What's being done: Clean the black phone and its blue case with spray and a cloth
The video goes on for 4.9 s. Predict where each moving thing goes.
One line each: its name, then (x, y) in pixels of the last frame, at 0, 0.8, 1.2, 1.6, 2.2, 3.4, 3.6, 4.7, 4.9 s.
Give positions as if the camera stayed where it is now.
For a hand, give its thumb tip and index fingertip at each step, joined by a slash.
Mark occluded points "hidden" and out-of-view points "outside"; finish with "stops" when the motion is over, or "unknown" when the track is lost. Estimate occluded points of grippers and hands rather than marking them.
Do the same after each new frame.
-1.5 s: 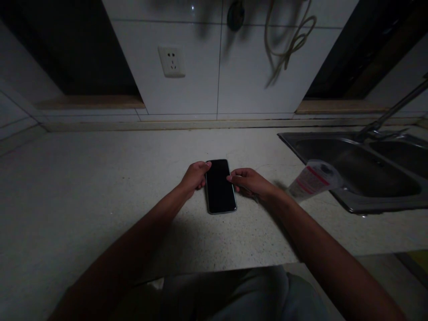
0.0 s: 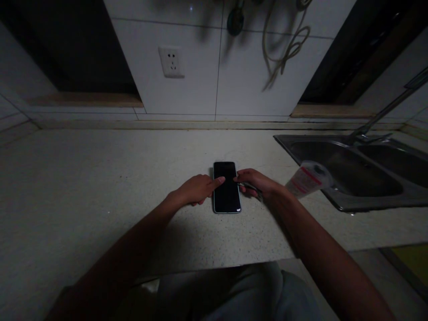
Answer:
black smartphone with white back: (226, 187) (221, 196) (221, 196) (221, 196) (221, 196) (214, 182) stops
gray cleaning cloth: (250, 188) (239, 179) (245, 169) (252, 167) stops
left hand: (226, 179)/(210, 197) (218, 177)/(206, 185) (200, 167)/(196, 172) (204, 171)/(201, 174) (205, 172)/(202, 175) (213, 159)/(228, 167) (210, 159)/(226, 165) (203, 156)/(229, 163) (200, 157)/(228, 164)
right hand: (233, 180)/(240, 185) (230, 184)/(238, 186) (244, 160)/(245, 167) (236, 182)/(246, 187) (232, 180)/(244, 189) (225, 176)/(223, 163) (238, 160)/(237, 159) (224, 177)/(224, 169) (221, 193)/(220, 166)

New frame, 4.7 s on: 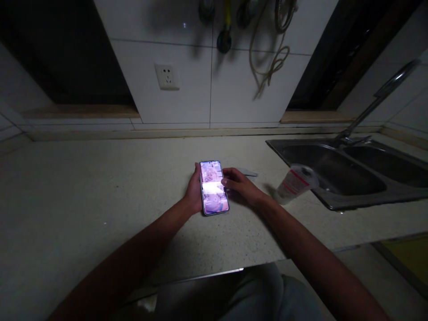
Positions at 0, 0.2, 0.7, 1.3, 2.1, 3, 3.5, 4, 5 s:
black smartphone with white back: (214, 187) (213, 187) (214, 187) (211, 187) (206, 178) (211, 182) (208, 182) (212, 171) (209, 175)
left hand: (199, 163)/(225, 169) (196, 164)/(224, 170) (198, 164)/(226, 170) (194, 166)/(220, 172) (185, 164)/(206, 165) (202, 167)/(210, 169) (198, 167)/(208, 169) (223, 183)/(206, 164) (219, 192)/(218, 171)
right hand: (220, 182)/(220, 174) (218, 198)/(216, 172) (215, 201)/(217, 166) (220, 186)/(214, 172) (220, 181)/(222, 188) (221, 187)/(225, 191) (218, 190)/(219, 193) (221, 186)/(224, 188) (222, 196)/(212, 185)

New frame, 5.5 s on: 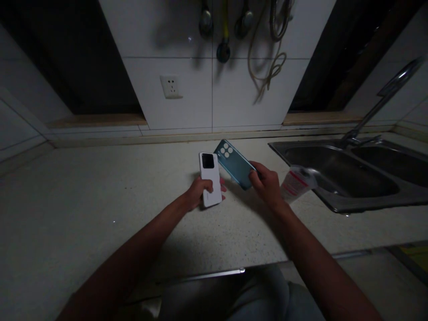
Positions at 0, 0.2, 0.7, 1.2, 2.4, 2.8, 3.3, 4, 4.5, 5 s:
black smartphone with white back: (210, 179) (211, 162) (208, 176) (208, 178) (189, 187) stops
blue phone case: (235, 164) (239, 165) (234, 175) (232, 176) (226, 181) (225, 192) (226, 217) stops
gray cleaning cloth: (245, 174) (245, 174) (245, 174) (245, 174) (245, 174) (245, 174) (238, 175) (229, 179) (223, 195) (221, 191)
left hand: (213, 189)/(221, 175) (216, 174)/(211, 167) (214, 186)/(200, 176) (213, 186)/(199, 177) (216, 177)/(205, 160) (216, 182)/(208, 167) (220, 190)/(219, 180) (231, 186)/(227, 187) (230, 184)/(225, 189) (222, 180)/(217, 182)
right hand: (250, 171)/(243, 166) (252, 169)/(245, 166) (248, 174)/(241, 175) (245, 175)/(238, 175) (230, 195)/(225, 185) (232, 177)/(233, 185) (247, 181)/(240, 176) (235, 181)/(235, 173) (234, 186)/(231, 181) (264, 200)/(265, 195)

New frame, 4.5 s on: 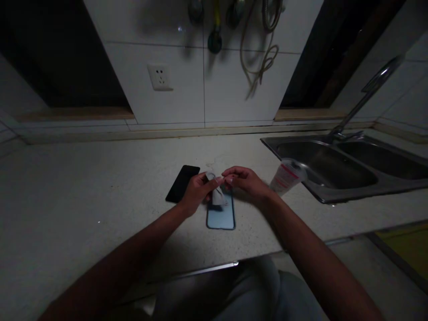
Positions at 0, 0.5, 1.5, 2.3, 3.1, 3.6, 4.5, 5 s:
gray cleaning cloth: (216, 190) (212, 187) (203, 188) (207, 195) (208, 204) (211, 199) (204, 181) (198, 192)
translucent cleaner tube with pink label: (287, 177) (287, 177) (241, 155) (231, 163) (227, 173) (239, 166) (249, 162) (247, 162)
left hand: (222, 179)/(218, 184) (215, 174)/(210, 177) (211, 175)/(212, 173) (223, 177)/(222, 174) (226, 199)/(226, 185) (219, 186)/(230, 179) (220, 176)/(211, 176) (219, 177)/(211, 174)
right hand: (226, 180)/(224, 176) (257, 194)/(257, 189) (243, 152)/(235, 148) (231, 160)/(231, 152) (230, 160)/(224, 164) (246, 151)/(240, 156) (257, 146)/(255, 148) (254, 147)/(252, 150)

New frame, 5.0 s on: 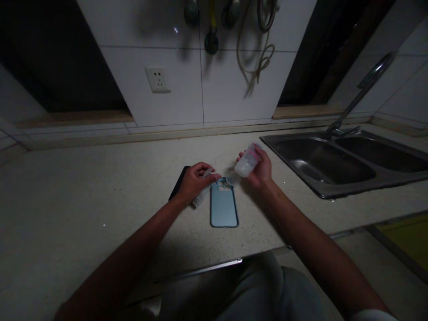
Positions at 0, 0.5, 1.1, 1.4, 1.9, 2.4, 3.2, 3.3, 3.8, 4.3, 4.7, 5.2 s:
gray cleaning cloth: (201, 192) (201, 190) (207, 191) (205, 186) (211, 178) (216, 178) (221, 187) (222, 187) (223, 190) stops
translucent cleaner tube with pink label: (247, 160) (247, 162) (241, 162) (241, 163) (242, 163) (243, 159) (243, 162) (246, 161) (238, 168) (241, 164) (246, 165) (250, 166)
left hand: (221, 176)/(212, 174) (216, 170)/(203, 177) (213, 164)/(210, 177) (211, 163)/(211, 175) (213, 172)/(213, 170) (207, 168)/(215, 167) (215, 175)/(223, 172) (215, 176)/(223, 173) (217, 177)/(224, 176) (221, 183)/(227, 177) stops
right hand: (254, 146)/(252, 149) (254, 147)/(251, 150) (247, 146)/(245, 148) (245, 147)/(244, 150) (246, 147)/(245, 150) (245, 148)/(244, 146) (236, 158)/(238, 155) (237, 157)/(238, 155) (230, 164)/(231, 163) (244, 152)/(242, 151) (249, 152)/(246, 153) (253, 153)/(250, 155)

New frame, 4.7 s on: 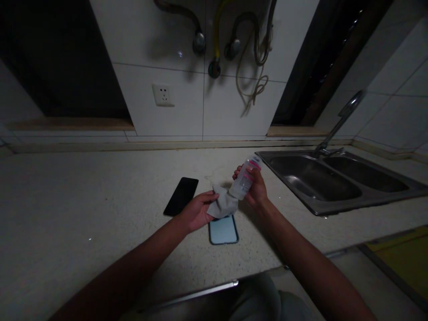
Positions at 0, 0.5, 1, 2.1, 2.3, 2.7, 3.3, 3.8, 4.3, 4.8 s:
gray cleaning cloth: (223, 204) (222, 204) (222, 205) (218, 209) (209, 213) (209, 216) (212, 220) (211, 221) stops
left hand: (219, 197)/(226, 191) (220, 198)/(225, 191) (220, 198)/(225, 191) (221, 198)/(225, 194) (220, 198)/(226, 194) (223, 200)/(224, 201) (228, 203)/(228, 203) (230, 204)/(225, 206) (226, 199)/(223, 205) (227, 201)/(229, 203)
right hand: (247, 167)/(244, 168) (251, 168)/(248, 170) (251, 167)/(245, 165) (251, 169)/(247, 167) (255, 164)/(252, 164) (254, 161)/(250, 163) (249, 164)/(245, 166) (239, 172)/(239, 169) (228, 189)/(237, 179) (237, 176)/(240, 173)

